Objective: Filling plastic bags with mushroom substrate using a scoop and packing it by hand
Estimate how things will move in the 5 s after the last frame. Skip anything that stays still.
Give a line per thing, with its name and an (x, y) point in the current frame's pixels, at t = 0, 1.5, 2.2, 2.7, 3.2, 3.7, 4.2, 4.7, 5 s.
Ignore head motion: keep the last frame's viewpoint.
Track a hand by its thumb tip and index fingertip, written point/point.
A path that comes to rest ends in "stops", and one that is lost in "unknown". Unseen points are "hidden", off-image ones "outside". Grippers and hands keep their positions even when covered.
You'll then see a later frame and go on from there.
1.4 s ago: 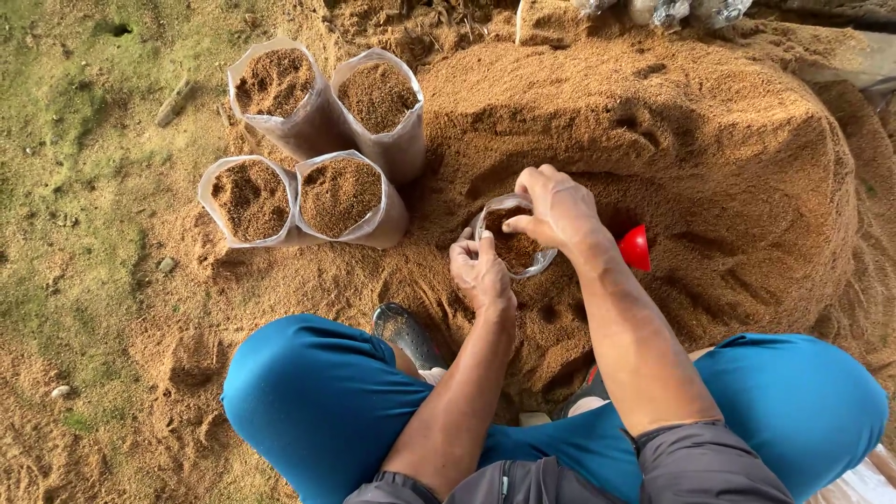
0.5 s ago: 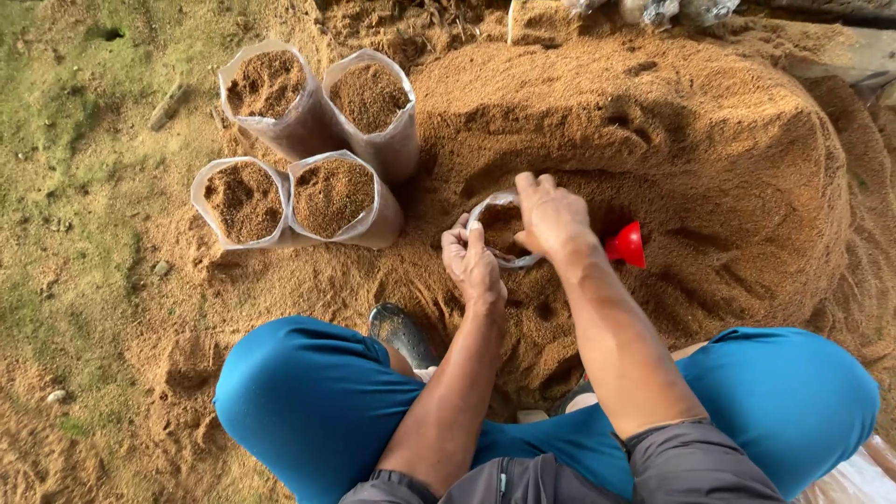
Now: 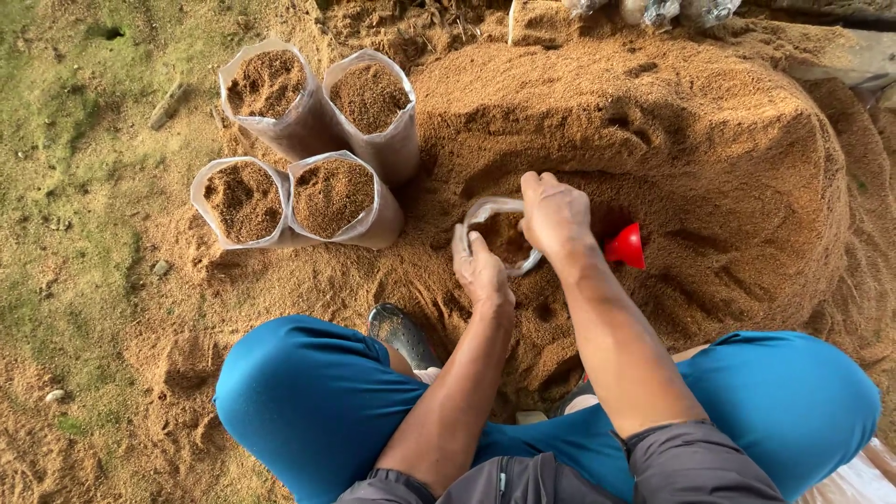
clear plastic bag of substrate: (501, 235) (509, 232) (511, 225) (506, 222) (512, 217) (514, 220) (511, 221) (506, 229) (502, 232)
red plastic scoop: (627, 246) (619, 247) (631, 227) (611, 231) (618, 215) (570, 199) (603, 191) (645, 257) (645, 257)
left hand: (475, 235)/(463, 225) (471, 236)/(459, 224) (490, 236)/(463, 225) (490, 232)/(458, 219) (495, 222)/(466, 208) (491, 215)/(473, 199) (480, 221)/(463, 204) (480, 240)/(460, 211) (466, 233)/(464, 217)
right hand: (531, 215)/(533, 201) (622, 270)/(637, 271) (613, 226)/(640, 213) (591, 230)/(619, 232) (637, 202)/(612, 205) (551, 208)/(582, 173) (596, 200)/(618, 164) (572, 199)/(586, 207) (543, 218)/(541, 212)

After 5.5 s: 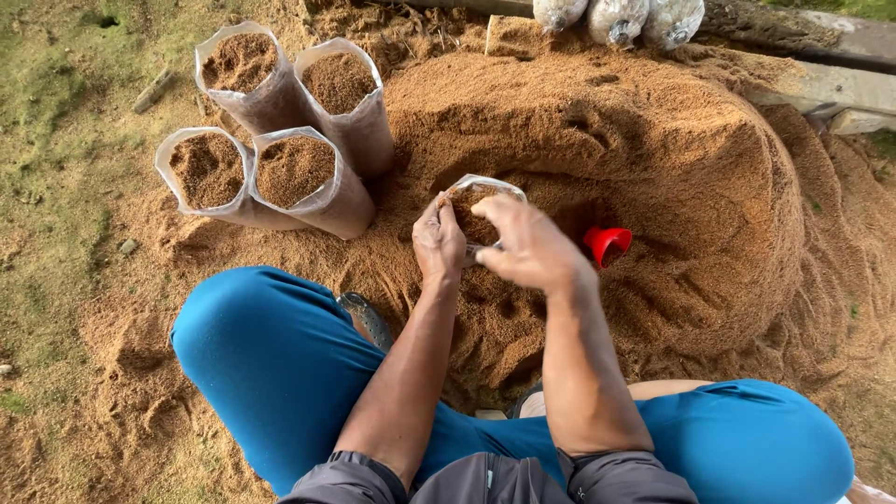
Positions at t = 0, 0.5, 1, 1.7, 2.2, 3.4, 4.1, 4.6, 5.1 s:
clear plastic bag of substrate: (477, 214) (476, 223) (486, 233) (483, 234) (479, 225) (478, 209) (483, 205) (490, 199) (493, 199)
red plastic scoop: (608, 244) (608, 244) (608, 244) (608, 244) (608, 244) (608, 244) (608, 244) (600, 241) (635, 216)
left hand: (441, 207)/(445, 195) (451, 192)/(453, 190) (463, 198)/(472, 217) (467, 212)/(451, 188) (454, 232)/(435, 192) (437, 207)/(424, 199) (453, 202)/(441, 200) (459, 199)/(446, 197) (463, 197)/(450, 196)
right hand: (490, 254)/(479, 221) (487, 216)/(496, 208) (521, 200)/(514, 197) (487, 195)/(500, 182) (494, 201)/(513, 177) (478, 238)/(468, 246) (565, 168)/(562, 160) (603, 252)/(629, 250) (631, 235)/(652, 221)

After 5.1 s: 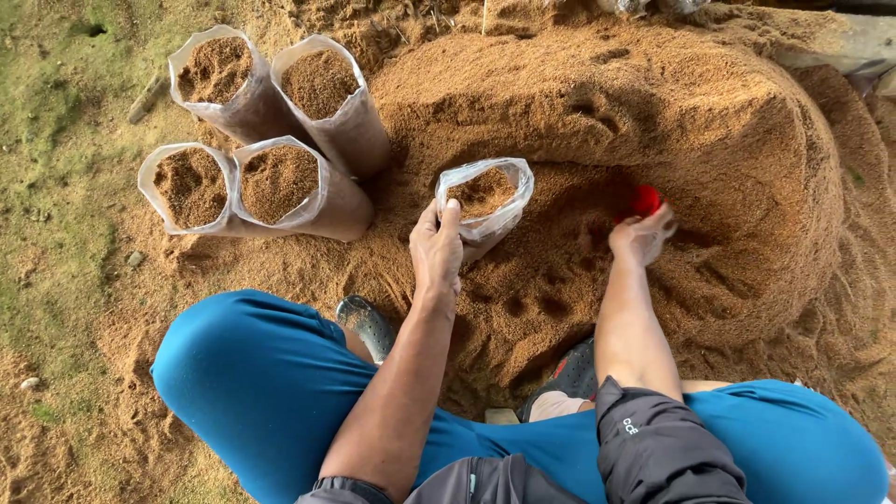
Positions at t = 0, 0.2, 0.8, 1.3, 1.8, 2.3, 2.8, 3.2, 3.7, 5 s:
clear plastic bag of substrate: (484, 200) (488, 199) (492, 197) (499, 197) (489, 201) (494, 201) (485, 216) (471, 215) (475, 204) (455, 207)
red plastic scoop: (645, 202) (609, 199) (583, 213) (597, 183) (525, 183) (587, 182) (594, 216) (600, 249) stops
left hand: (451, 202)/(440, 198) (453, 201)/(441, 197) (488, 216)/(441, 197) (475, 197)/(450, 184) (478, 196)/(451, 184) (464, 201)/(443, 192) (450, 205)/(426, 182) (427, 202)/(429, 185) (431, 204)/(430, 184) (423, 213)/(414, 196)
right hand: (643, 219)/(665, 203) (589, 213)/(614, 198) (574, 205)/(593, 207) (621, 163)/(595, 166) (501, 194)/(553, 142) (593, 174)/(615, 173) (532, 192)/(556, 195) (505, 203)/(509, 172) (494, 252)/(453, 211) (473, 227)/(464, 230)

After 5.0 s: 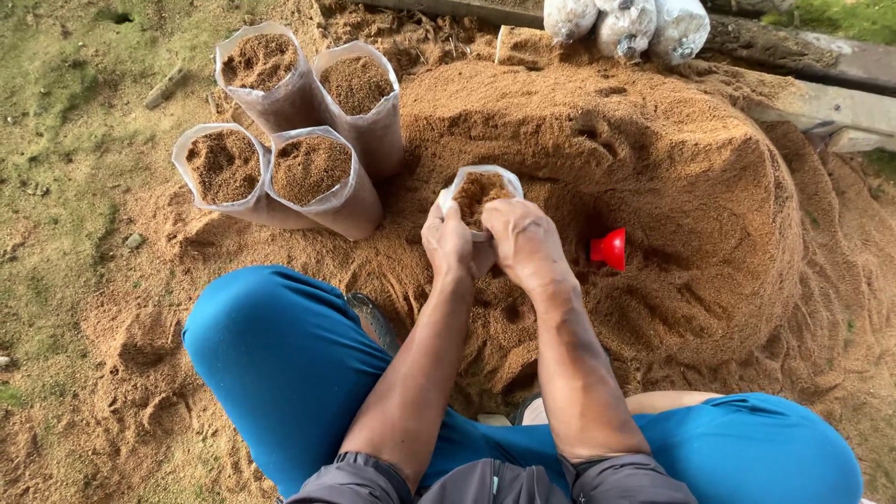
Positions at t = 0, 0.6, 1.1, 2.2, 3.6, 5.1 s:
clear plastic bag of substrate: (480, 204) (486, 206) (485, 212) (484, 212) (488, 203) (504, 216)
red plastic scoop: (610, 249) (610, 249) (610, 249) (610, 249) (590, 260) (528, 125)
left hand: (452, 205)/(442, 191) (451, 206)/(447, 191) (462, 211)/(449, 198) (469, 200)/(454, 187) (462, 186)/(456, 186) (486, 175)/(481, 176)
right hand: (494, 224)/(485, 227) (488, 236)/(464, 225) (517, 250)/(488, 223) (605, 191)/(611, 182) (591, 252)/(605, 250) (529, 190)/(568, 155)

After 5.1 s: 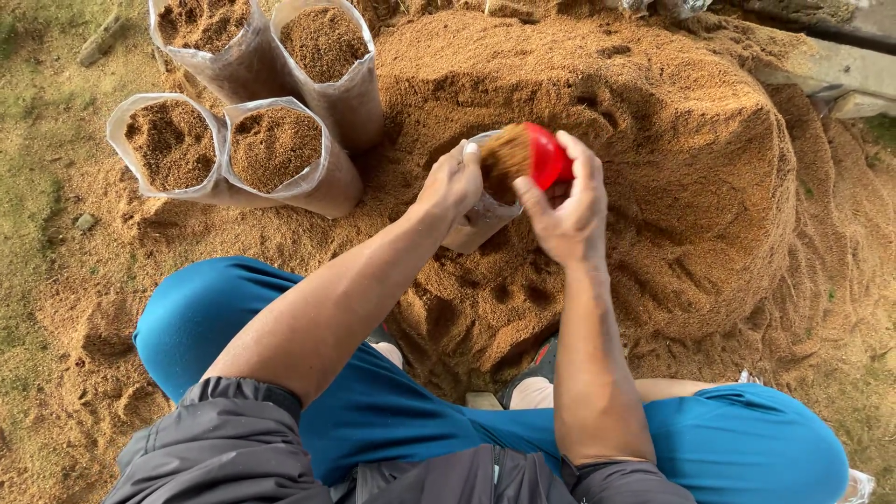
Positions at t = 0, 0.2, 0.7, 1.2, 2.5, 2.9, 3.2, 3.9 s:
red plastic scoop: (543, 157) (546, 155) (575, 211) (579, 281) stops
left hand: (469, 151)/(462, 150) (470, 151)/(467, 149) (463, 163)/(466, 164) (464, 163)/(469, 170) (461, 170)/(458, 159) (469, 168)/(466, 166) (469, 169)/(465, 174) (466, 168)/(463, 179)
right hand: (517, 173)/(561, 131) (518, 173)/(568, 127) (567, 194)/(597, 205) (547, 172)/(553, 187) (476, 200)/(501, 191) (528, 178)/(526, 185) (540, 182)/(541, 180) (458, 235)/(469, 197)

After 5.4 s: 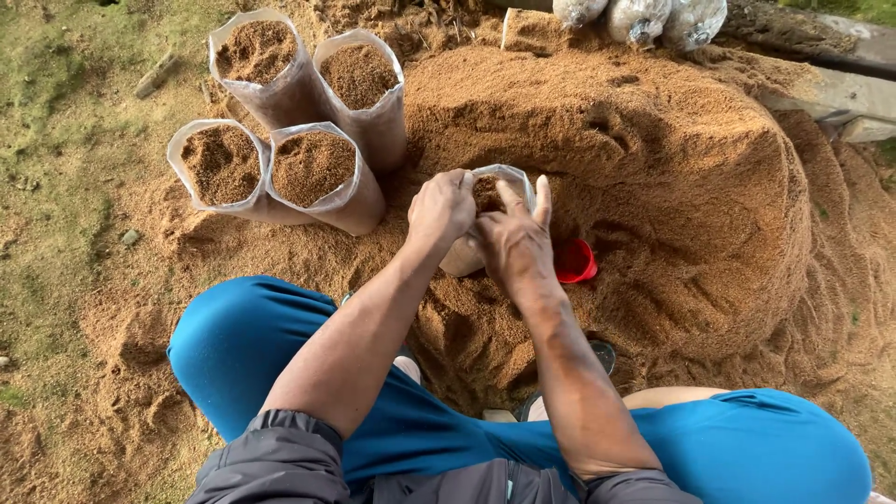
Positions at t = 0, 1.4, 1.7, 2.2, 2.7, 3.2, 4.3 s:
clear plastic bag of substrate: (484, 214) (495, 212) (500, 211) (505, 210) (509, 215) (508, 207) (509, 218)
red plastic scoop: (574, 262) (601, 249) (571, 226) (596, 211) (587, 158) (584, 163) hidden
left hand: (466, 180)/(474, 181) (462, 179)/(473, 177) (470, 178)/(480, 176) (476, 174)/(480, 177) (492, 168)/(493, 186) (487, 170)/(489, 188) (479, 187)/(478, 201)
right hand: (483, 241)/(486, 223) (600, 264)/(618, 254) (555, 237)/(571, 228) (594, 211)/(592, 214) (562, 175)/(599, 153) (587, 178)/(607, 168) (565, 209)/(565, 217)

